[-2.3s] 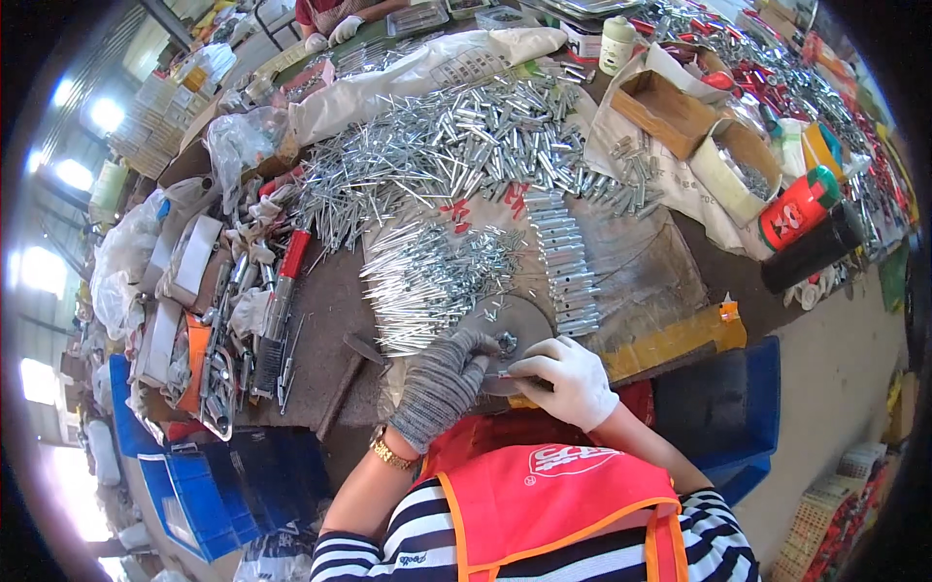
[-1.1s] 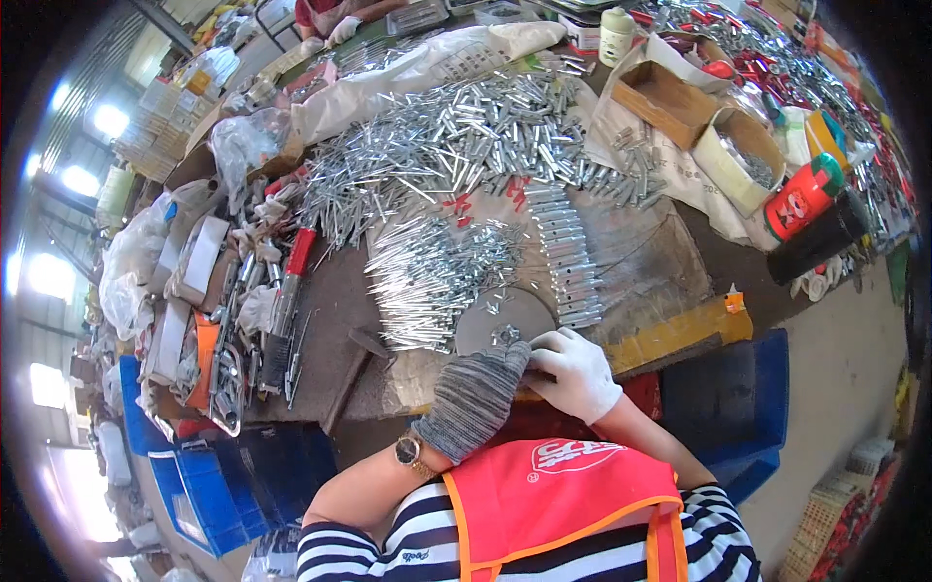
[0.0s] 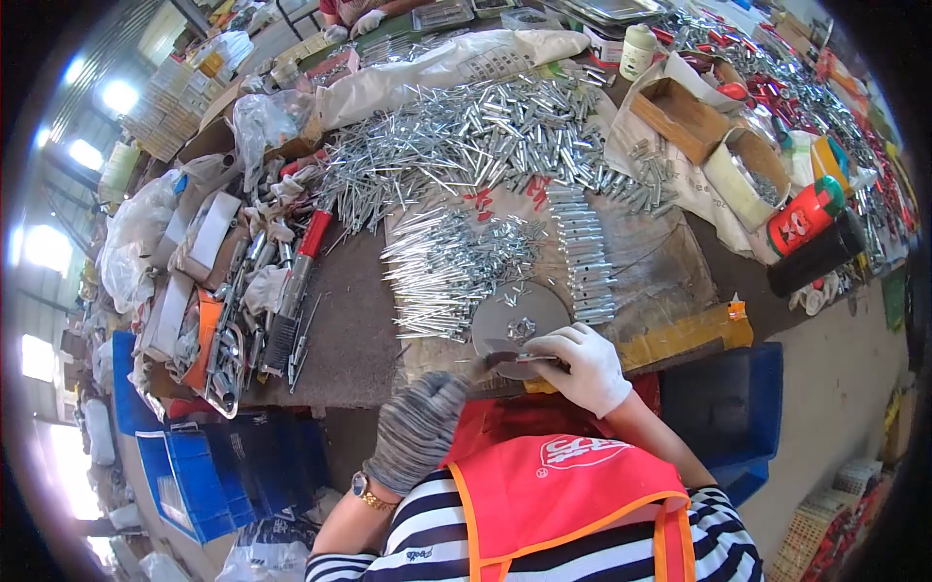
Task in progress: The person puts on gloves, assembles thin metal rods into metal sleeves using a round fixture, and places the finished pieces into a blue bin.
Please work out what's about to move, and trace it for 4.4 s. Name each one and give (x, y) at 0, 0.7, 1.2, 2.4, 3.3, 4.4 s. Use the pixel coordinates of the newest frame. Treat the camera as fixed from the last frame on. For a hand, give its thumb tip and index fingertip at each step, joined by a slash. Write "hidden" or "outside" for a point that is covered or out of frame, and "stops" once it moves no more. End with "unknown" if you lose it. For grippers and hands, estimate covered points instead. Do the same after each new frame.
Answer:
hammer with wooden handle: (475, 372) (387, 373) (346, 370) stops
metal sleeve with thin rod: (530, 358) (510, 361) (508, 355) hidden hidden hidden
metal sleeve: (596, 319) (596, 319) (596, 319) (596, 319) (596, 319) (547, 351)
left hand: (446, 396)/(457, 367) (382, 389)/(391, 362) (407, 357)/(405, 343) (399, 344)/(394, 332) (416, 351)/(411, 343) (468, 365)/(472, 352)
right hand: (539, 366)/(532, 347) (538, 370)/(524, 359) (528, 360)/(527, 349) (645, 434)/(647, 434) (730, 369)/(736, 363) (567, 353)/(561, 342)

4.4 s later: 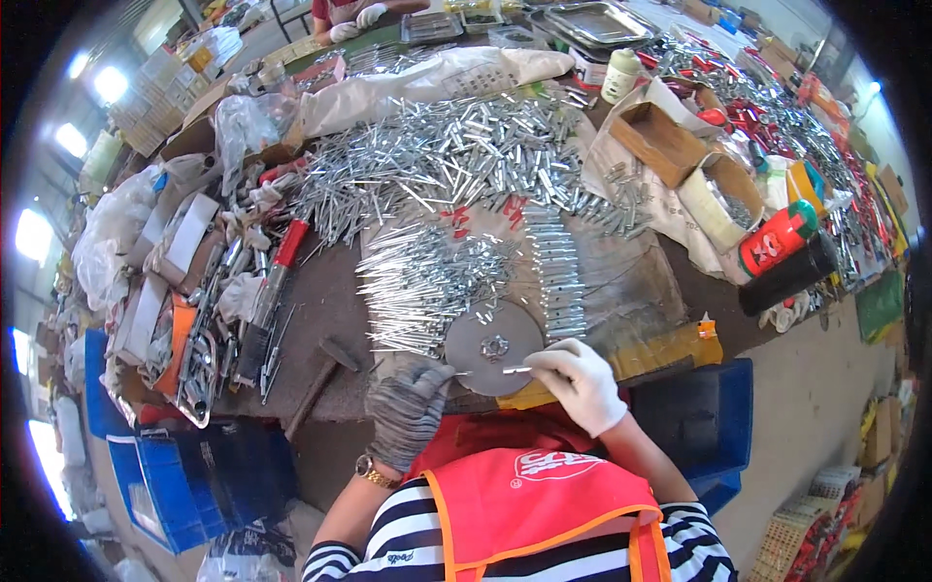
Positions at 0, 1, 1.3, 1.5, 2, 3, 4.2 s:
thin metal rod: (459, 374) (481, 373) (482, 373) (483, 374) (478, 372) hidden (460, 371)
left hand: (441, 381)/(445, 368) (466, 384)/(468, 371) (466, 383)/(471, 372) (466, 384)/(473, 371) (471, 331)/(468, 320) (487, 375)/(497, 359) (322, 385)/(308, 373)
right hand: (539, 371)/(534, 361) (517, 382)/(513, 369) stops

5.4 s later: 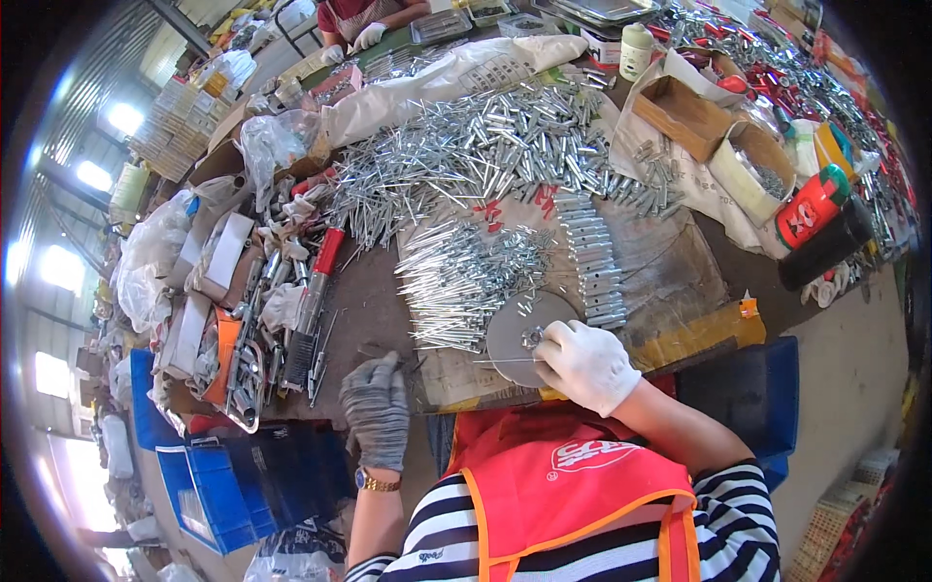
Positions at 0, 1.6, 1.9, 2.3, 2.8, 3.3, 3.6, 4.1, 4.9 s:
metal sleeve: (607, 319) (607, 319) (607, 319) (607, 321) (596, 335) (557, 367) stops
thin metal rod: hidden hidden hidden hidden (480, 365) (530, 367) (530, 370) (539, 372) (517, 372)
left hand: (391, 376)/(390, 356) (416, 357)/(413, 347) (439, 366)/(438, 359) (464, 366)/(462, 357) (472, 373)/(473, 361) (518, 379)/(522, 365) (521, 381)/(522, 368) (526, 382)/(528, 370) (520, 323)/(520, 312)
right hand: (542, 368)/(544, 358) (661, 435)/(659, 432) (727, 382)/(731, 380) (616, 334)/(621, 316) (595, 346)/(598, 334) (563, 374)/(560, 360) (560, 377)/(560, 363) stops

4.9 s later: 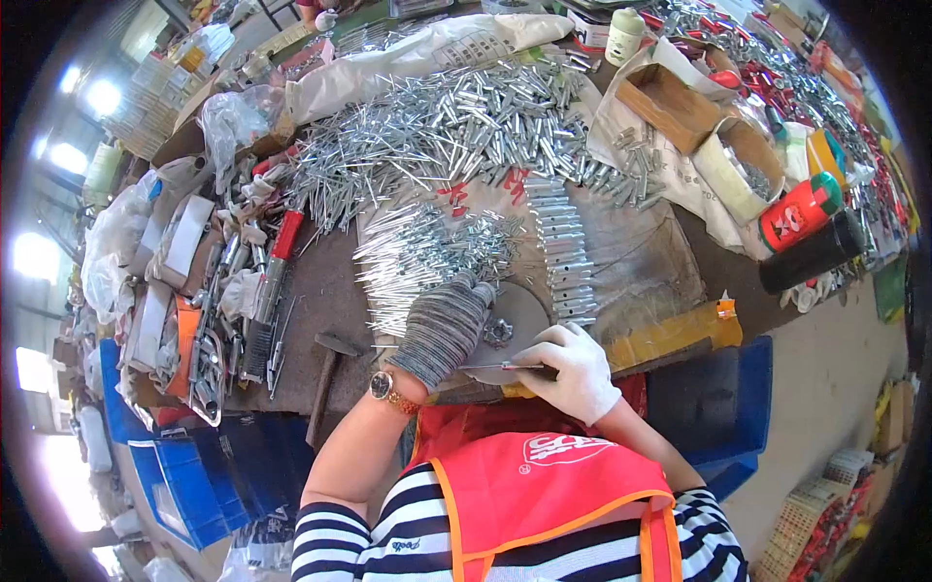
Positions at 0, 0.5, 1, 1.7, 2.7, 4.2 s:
hammer with wooden handle: (326, 377) (326, 377) (326, 377) (326, 377) (328, 375) (333, 355)
left hand: (484, 314)/(483, 302) (488, 368)/(499, 355) (507, 367)/(513, 348) (513, 374)/(515, 361) (345, 376)/(323, 361) (342, 364)/(340, 330)

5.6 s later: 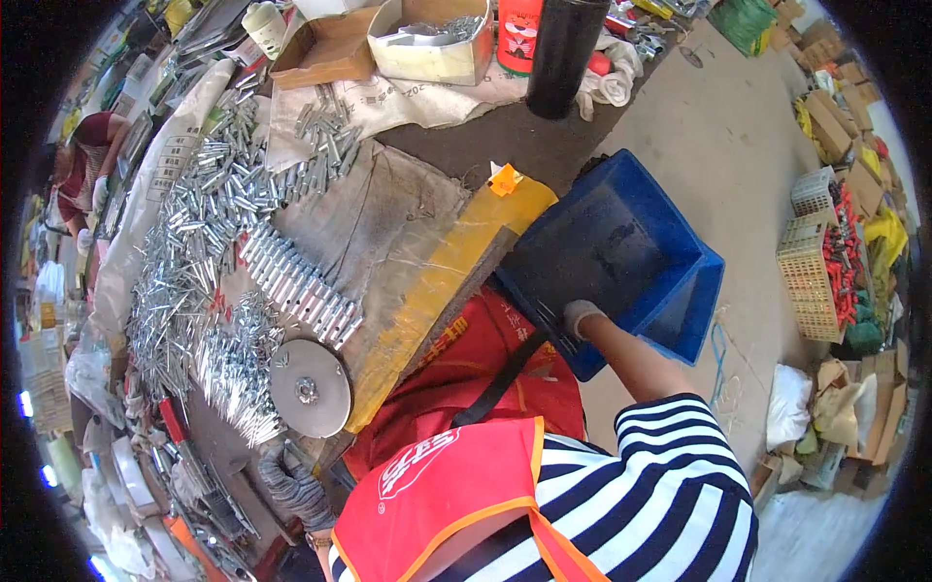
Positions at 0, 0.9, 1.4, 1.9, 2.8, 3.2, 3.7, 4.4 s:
metal sleeve: (345, 333) (345, 333) (347, 325) (341, 399) stops
thin metal rod: hidden hidden hidden (319, 416) (337, 405) (329, 411) (319, 421) (334, 407)
left hand: (285, 454)/(275, 447) (289, 453)/(280, 452) (295, 448)/(283, 447) (321, 429)/(307, 423) (339, 420)/(331, 410) (298, 382)/(289, 373) (292, 364)/(292, 356) (336, 414)/(326, 402)
right hand: (567, 324)/(570, 322) (401, 285)/(390, 274) (358, 317)/(344, 304) (362, 390)/(345, 382) (361, 395)/(344, 386) (360, 396)/(348, 388) (356, 401)/(345, 391) (352, 401)/(345, 390)

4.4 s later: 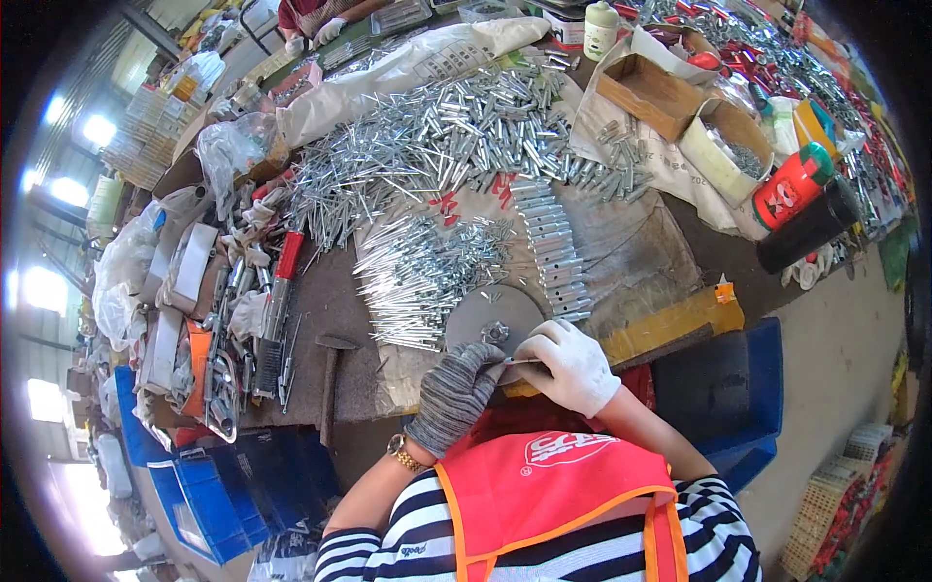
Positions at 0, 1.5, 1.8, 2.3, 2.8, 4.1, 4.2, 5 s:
metal sleeve: (524, 362) (513, 359) (524, 354) (732, 366) hidden hidden hidden hidden
thin metal rod: (501, 364) (468, 363) (481, 359) (740, 342) hidden hidden hidden hidden
metal sleeve: (574, 316) (574, 316) (574, 316) (574, 316) (574, 316) (572, 316) (573, 316) (511, 354)
left hand: (496, 370)/(498, 356) (349, 369)/(337, 359) (423, 362)/(421, 348) (406, 360)/(405, 353) (391, 363)/(390, 354) (423, 364)/(421, 355) (426, 367)/(425, 358) (475, 371)/(479, 356)
right hand: (520, 370)/(526, 357) (516, 367)/(513, 357) (529, 358)/(528, 345) (723, 371)/(733, 368) (655, 419)/(658, 417) (584, 327)/(587, 314) (578, 331)/(581, 317) (528, 366)/(519, 353)

